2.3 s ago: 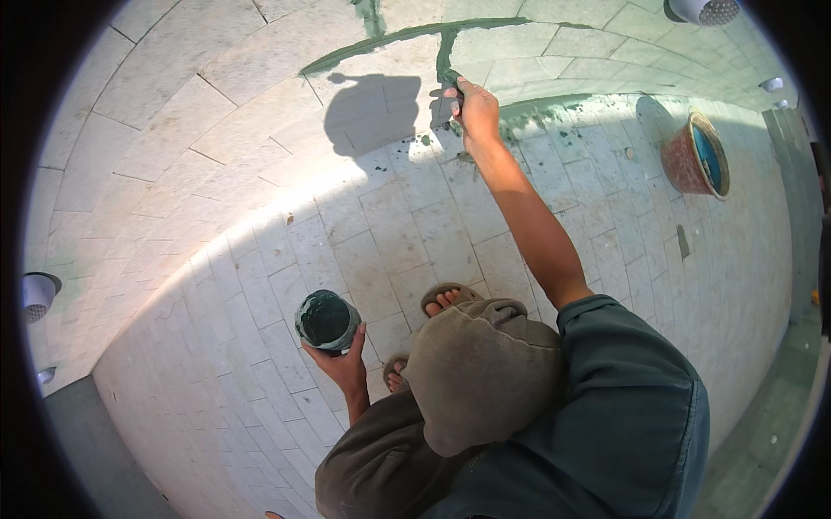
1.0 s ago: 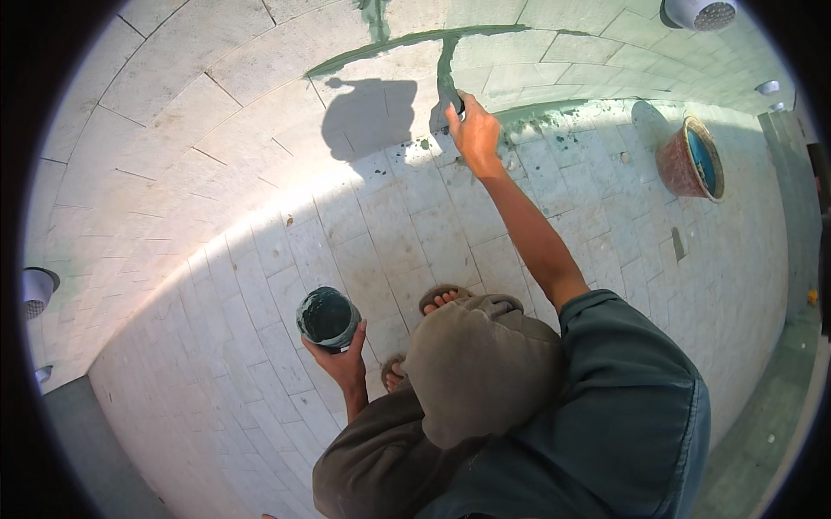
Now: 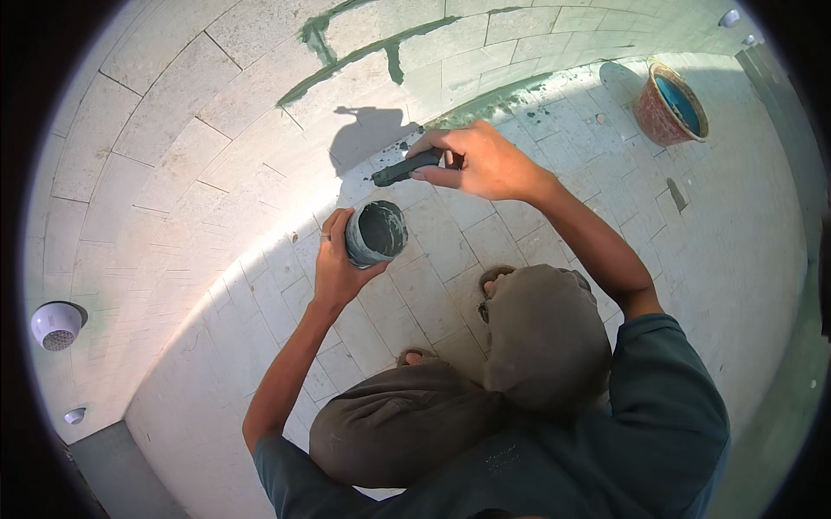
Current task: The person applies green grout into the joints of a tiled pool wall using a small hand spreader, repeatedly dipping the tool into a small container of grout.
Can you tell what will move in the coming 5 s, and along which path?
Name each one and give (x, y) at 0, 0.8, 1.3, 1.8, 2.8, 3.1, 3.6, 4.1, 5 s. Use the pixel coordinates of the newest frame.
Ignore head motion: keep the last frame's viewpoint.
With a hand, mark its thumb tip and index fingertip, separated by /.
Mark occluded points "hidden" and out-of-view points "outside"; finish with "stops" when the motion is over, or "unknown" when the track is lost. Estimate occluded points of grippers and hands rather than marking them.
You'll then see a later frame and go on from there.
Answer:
small grout container: (377, 234) (452, 202) (438, 193) (396, 208) (304, 256) (297, 258) (294, 263) (291, 261) (286, 270)
small black grout spreader: (409, 166) (466, 186) (460, 184) (476, 146) (476, 71) (468, 69) (488, 60) (452, 74) (450, 74)
left hand: (384, 261)/(350, 208) (458, 224)/(443, 172) (445, 222)/(420, 163) (423, 236)/(365, 188) (343, 287)/(292, 245) (337, 287)/(282, 244) (335, 291)/(278, 250) (331, 289)/(273, 249) (327, 296)/(264, 254)
right hand: (421, 178)/(417, 156) (471, 199)/(475, 192) (474, 189)/(464, 186) (501, 145)/(480, 138) (472, 73)/(479, 68) (463, 71)/(470, 66) (493, 62)/(494, 60) (450, 81)/(456, 72) (455, 79)/(456, 75)

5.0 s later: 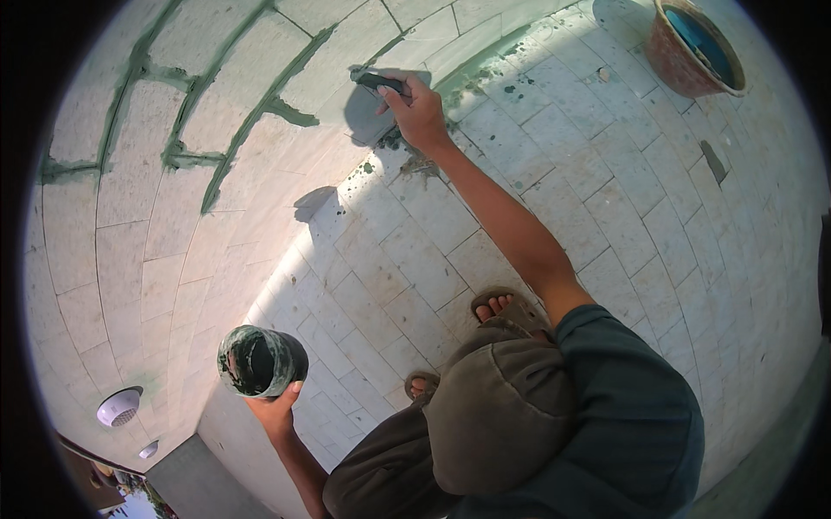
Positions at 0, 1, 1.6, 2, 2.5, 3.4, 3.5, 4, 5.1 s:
small grout container: (262, 362) (262, 358) (262, 364) (262, 362) (264, 365) (265, 365) (266, 363) (263, 372) (263, 380)
small black grout spreader: (378, 82) (389, 76) (419, 56) (416, 58) (428, 50) (433, 33) (417, 46) (438, 42) (371, 88)
left hand: (297, 380)/(245, 347) (297, 378)/(246, 342) (294, 383)/(247, 348) (295, 383)/(245, 347) (296, 386)/(248, 350) (297, 386)/(251, 351) (298, 385)/(253, 349) (294, 395)/(248, 359) (295, 401)/(247, 366)
right hand: (384, 87)/(387, 78) (388, 84)/(391, 86) (415, 62)/(423, 62) (415, 65)/(425, 63) (421, 57)/(432, 52) (429, 40)/(441, 30) (411, 54)/(420, 45) (428, 51)/(437, 46) (373, 94)/(379, 87)

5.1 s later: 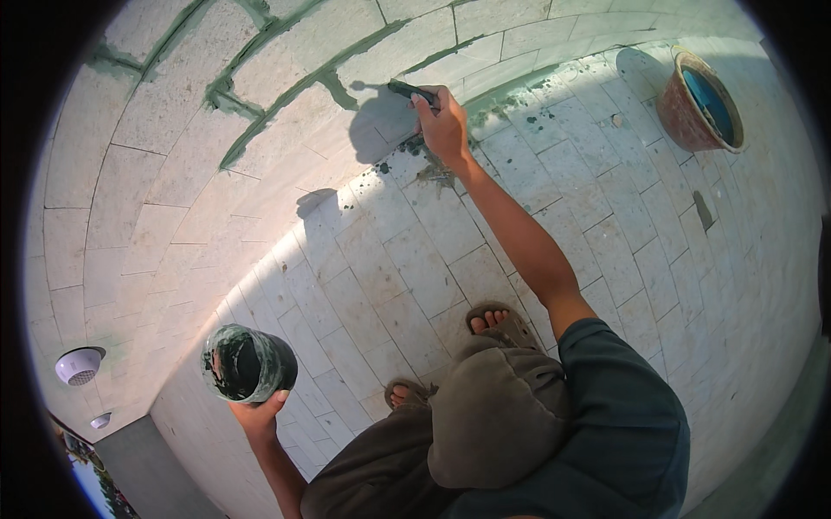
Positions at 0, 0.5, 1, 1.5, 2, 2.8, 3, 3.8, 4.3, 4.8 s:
small grout container: (248, 365) (248, 361) (247, 363) (250, 359) (249, 358) (247, 361) (248, 359) (264, 343) (338, 320) (339, 312)
small black grout spreader: (412, 91) (442, 77) (408, 97) (392, 108) (409, 83) (438, 78) (412, 91) (354, 140) (344, 316) (346, 316)
left hand: (283, 391)/(231, 347) (280, 389)/(238, 349) (282, 389)/(232, 346) (282, 386)/(232, 342) (280, 386)/(234, 343) (275, 389)/(232, 348) (276, 388)/(230, 343) (305, 360)/(245, 327) (359, 325)/(306, 309) (362, 323)/(304, 303)
right hand: (414, 97)/(418, 92) (432, 87)/(444, 77) (408, 109)/(415, 96) (389, 119)/(394, 108) (419, 79)/(417, 82) (442, 76)/(443, 76) (401, 93)/(409, 87) (358, 148)/(359, 138) (358, 322)/(344, 308) (348, 318)/(343, 306)

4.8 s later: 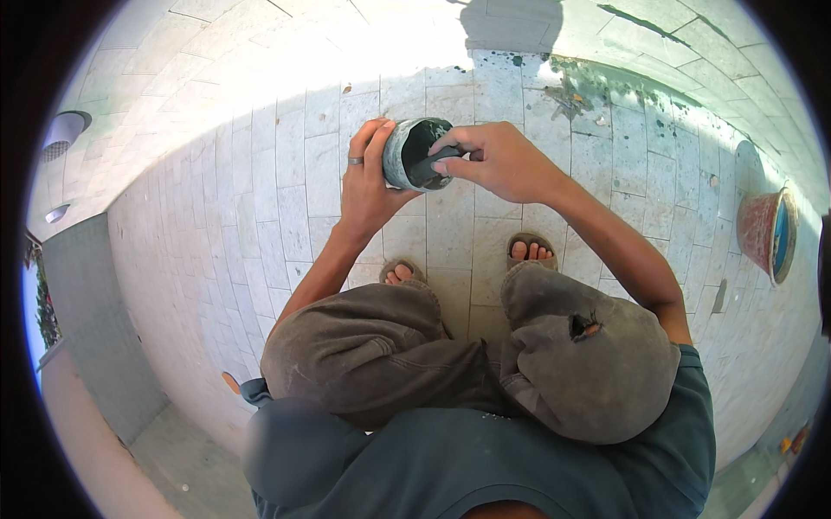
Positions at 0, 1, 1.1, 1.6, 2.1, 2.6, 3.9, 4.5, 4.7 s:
small grout container: (418, 154) (366, 169) (365, 171) (357, 175) (362, 174) (351, 176) (352, 178) (349, 178) (345, 180)
small black grout spreader: (435, 162) (604, 27) (599, 26) (596, 31) (566, 15) (605, 28) (542, 13) (530, 12) (537, 16)
left hand: (428, 182)/(392, 122) (395, 197)/(351, 153) (394, 198)/(350, 155) (386, 201)/(346, 160) (391, 202)/(351, 160) (382, 203)/(338, 160) (383, 204)/(340, 163) (381, 204)/(339, 164) (376, 204)/(334, 164)
right hand: (439, 166)/(434, 150) (599, 29)/(606, 29) (594, 25)/(601, 26) (586, 31)/(597, 29) (554, 17)/(568, 13) (595, 26)/(607, 23) (532, 17)/(547, 10) (523, 22)/(535, 12) (533, 25)/(542, 16)

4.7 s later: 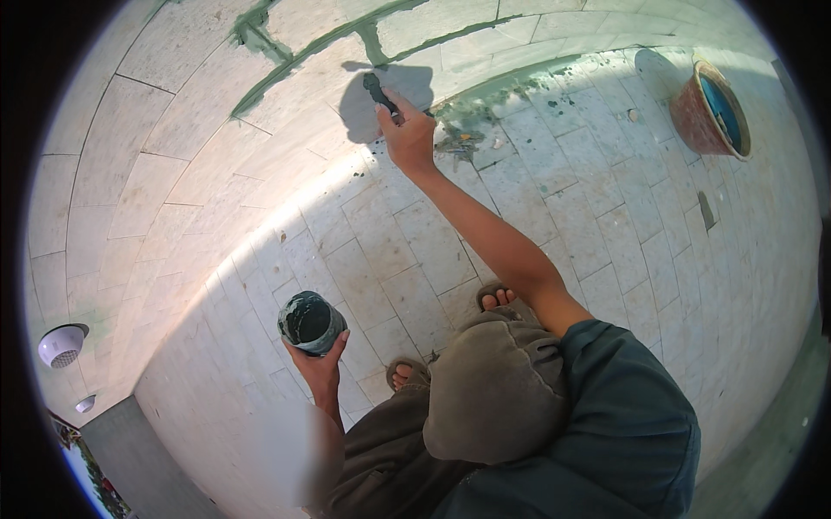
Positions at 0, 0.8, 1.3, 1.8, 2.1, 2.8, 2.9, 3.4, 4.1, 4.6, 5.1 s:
small grout container: (312, 323) (312, 320) (309, 322) (310, 320) (307, 320) (309, 317) (311, 315) (311, 315) (349, 271) (392, 263) (398, 268)
small black grout spreader: (380, 95) (377, 91) (442, 65) (408, 76) (430, 72) (456, 58) (442, 59) (447, 63) (379, 149) (390, 244) (410, 263)
left hand: (344, 332)/(297, 314) (345, 330)/(298, 311) (341, 331)/(295, 314) (342, 330)/(294, 311) (340, 329)/(292, 312) (342, 326)/(293, 309) (345, 324)/(296, 306) (344, 323)/(295, 307) (380, 290)/(320, 257) (410, 288)/(361, 242) (409, 293)/(370, 249)
right hand: (381, 107)/(386, 91) (375, 103)/(382, 88) (435, 63)/(445, 53) (398, 80)/(407, 67) (424, 79)/(429, 68) (447, 63)/(453, 54) (434, 66)/(443, 54) (435, 73)/(445, 60) (402, 166)/(390, 144) (414, 260)/(390, 255) (434, 275)/(427, 274)

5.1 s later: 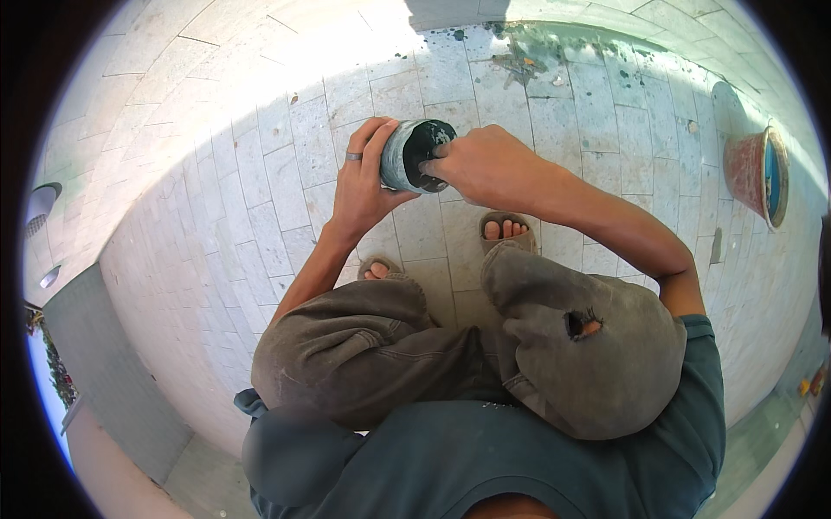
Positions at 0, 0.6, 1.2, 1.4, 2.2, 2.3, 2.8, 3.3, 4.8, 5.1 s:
small grout container: (418, 156) (391, 153) (376, 160) (372, 163) (352, 166) (351, 167) (345, 168) (342, 168) (331, 173) (336, 173)
small black grout spreader: (434, 156) (459, 121) (554, 38) (544, 0) outside outside (540, 2) outside (531, 9) outside
left hand: (418, 188)/(397, 124) (410, 184)/(364, 126) (402, 191)/(351, 135) (398, 193)/(348, 140) (384, 194)/(332, 146) (381, 195)/(329, 148) (376, 197)/(325, 153) (373, 195)/(326, 156) (368, 199)/(319, 159) (368, 200)/(320, 161)
right hand: (455, 176)/(447, 173) (486, 131)/(466, 112) (547, 40)/(551, 36) (546, 6)/(549, 6) outside (539, 3)/outside (535, 4)/(544, 6) outside (524, 11)/(533, 16) outside/(532, 1)

